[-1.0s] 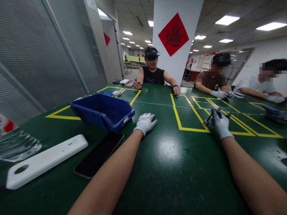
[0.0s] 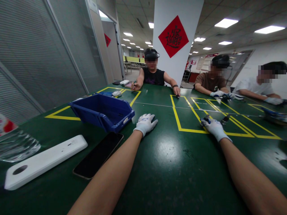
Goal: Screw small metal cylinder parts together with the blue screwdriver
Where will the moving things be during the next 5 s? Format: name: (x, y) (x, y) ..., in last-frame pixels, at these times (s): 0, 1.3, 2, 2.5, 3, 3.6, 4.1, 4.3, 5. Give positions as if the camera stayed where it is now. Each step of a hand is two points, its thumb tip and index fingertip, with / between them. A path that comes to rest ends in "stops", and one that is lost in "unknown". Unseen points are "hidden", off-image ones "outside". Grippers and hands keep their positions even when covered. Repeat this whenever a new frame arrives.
small black metal cylinder part with shaft: (204, 122) (153, 116) (153, 116) (153, 111) (146, 113) (149, 114) (150, 111) (156, 114) (156, 114)
left hand: (158, 120)/(155, 116) (160, 119)/(153, 117) (159, 118)/(153, 116) (159, 112)/(157, 111) (151, 113)/(148, 113) (153, 115)/(151, 115) (156, 110)/(156, 109) (161, 116)/(161, 114) (161, 118)/(157, 114)
right hand: (202, 120)/(205, 121) (202, 119)/(207, 121) (203, 120)/(208, 121) (199, 119)/(202, 119) (157, 117)/(159, 110) (154, 119)/(156, 111) (153, 126)/(156, 121) (153, 125)/(157, 119) (154, 124)/(158, 120)

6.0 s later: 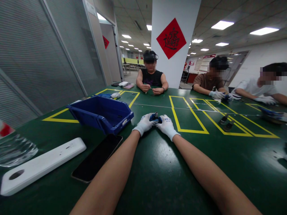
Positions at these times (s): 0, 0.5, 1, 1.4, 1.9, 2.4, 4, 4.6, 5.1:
small black metal cylinder part with shaft: (156, 117) (156, 107) (156, 103) (156, 101) (163, 104) (177, 108) hidden hidden hidden
left hand: (158, 121)/(156, 114) (155, 116)/(152, 113) (155, 111)/(150, 108) (154, 110)/(151, 107) (156, 112)/(153, 109) (156, 114)/(154, 112) (158, 123)/(155, 118) stops
right hand: (156, 124)/(159, 120) (155, 112)/(159, 110) (154, 106)/(158, 104) (153, 102)/(156, 100) unknown

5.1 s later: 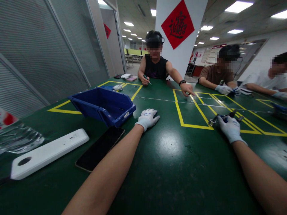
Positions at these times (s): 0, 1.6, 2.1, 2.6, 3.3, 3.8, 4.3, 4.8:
left hand: (160, 116)/(157, 111) (160, 116)/(157, 111) (160, 116)/(157, 111) (166, 114)/(164, 110) (182, 122)/(181, 123) (184, 124)/(181, 123) (174, 119)/(171, 121) (162, 112)/(160, 113)
right hand: (218, 117)/(222, 119) (222, 116)/(225, 120) (225, 117)/(224, 121) (228, 112)/(217, 115) (182, 119)/(180, 118) (186, 115)/(181, 118) (216, 110)/(211, 110) (211, 114)/(211, 118)

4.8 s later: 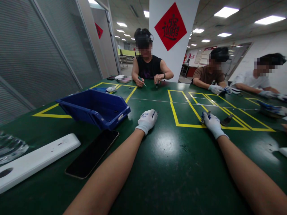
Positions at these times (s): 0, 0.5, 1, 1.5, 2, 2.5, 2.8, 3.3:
small black metal cylinder part with shaft: (203, 119) (161, 116) (156, 106) (154, 93) (155, 95) stops
small black metal cylinder part with shaft: (227, 120) (227, 120) (227, 120) (227, 120) (227, 120) (201, 117) (184, 115) (154, 117)
left hand: (156, 113)/(155, 114) (151, 109)/(150, 113) (147, 113)/(148, 111) (150, 107)/(150, 106) (149, 112)/(148, 111) (159, 118)/(158, 114) (159, 115)/(158, 113) (151, 111)/(150, 110)
right hand: (204, 113)/(205, 117) (158, 118)/(158, 118) (153, 108)/(157, 107) (153, 94)/(161, 92) (190, 104)/(197, 99) unknown

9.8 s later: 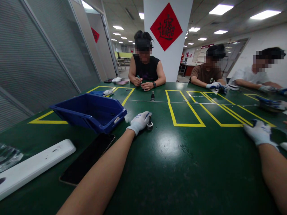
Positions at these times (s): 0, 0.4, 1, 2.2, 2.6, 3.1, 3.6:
small black metal cylinder part with shaft: (150, 124) (150, 124) (150, 124) (148, 119) (152, 119) (156, 121) (157, 122)
left hand: (151, 115)/(150, 115) (146, 111)/(148, 109) (147, 108)/(150, 106) (153, 124)/(151, 116) (150, 121)/(151, 116) (158, 132)/(158, 112) (159, 127)/(158, 113)

